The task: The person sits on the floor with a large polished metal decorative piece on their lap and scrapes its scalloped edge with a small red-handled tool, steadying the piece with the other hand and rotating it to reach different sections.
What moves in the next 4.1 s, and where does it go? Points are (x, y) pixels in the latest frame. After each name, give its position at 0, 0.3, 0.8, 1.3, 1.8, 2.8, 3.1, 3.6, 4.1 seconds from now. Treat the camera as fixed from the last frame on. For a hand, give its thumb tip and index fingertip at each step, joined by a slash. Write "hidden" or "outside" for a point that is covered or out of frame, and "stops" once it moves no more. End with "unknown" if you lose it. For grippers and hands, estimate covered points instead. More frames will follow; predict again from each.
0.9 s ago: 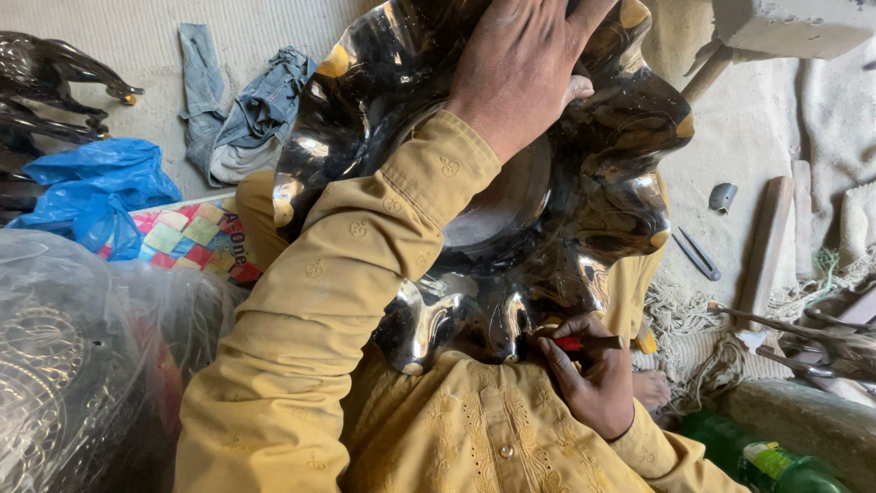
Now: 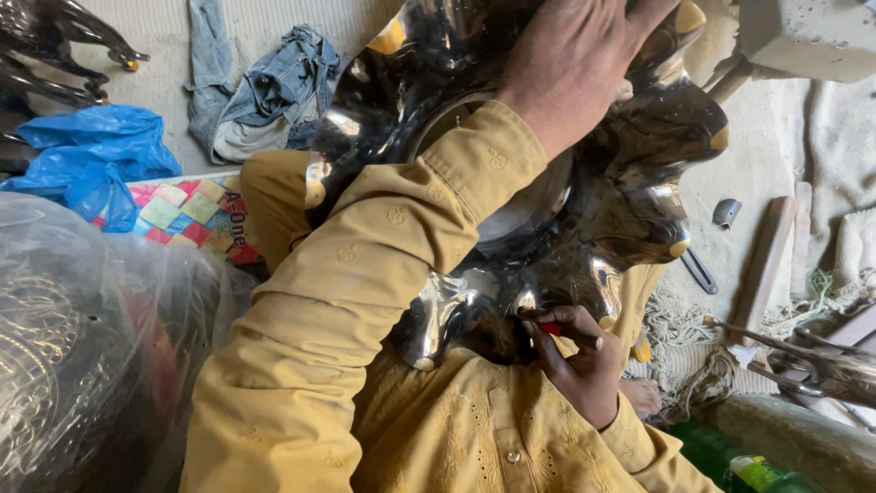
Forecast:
left hand: (628, 79)/outside (624, 70)/outside (625, 43)/outside (626, 62)/outside (627, 82)/outside (615, 53)/(685, 6) (508, 149)/(600, 118) (451, 275)/(462, 221) (455, 275)/(469, 221)
right hand: (532, 326)/(538, 318) (531, 321)/(540, 315) (530, 330)/(538, 321) (532, 343)/(537, 337) (536, 354)/(537, 343) (547, 354)/(544, 348) (544, 337)/(545, 328) (539, 330)/(537, 314) (535, 327)/(537, 315)

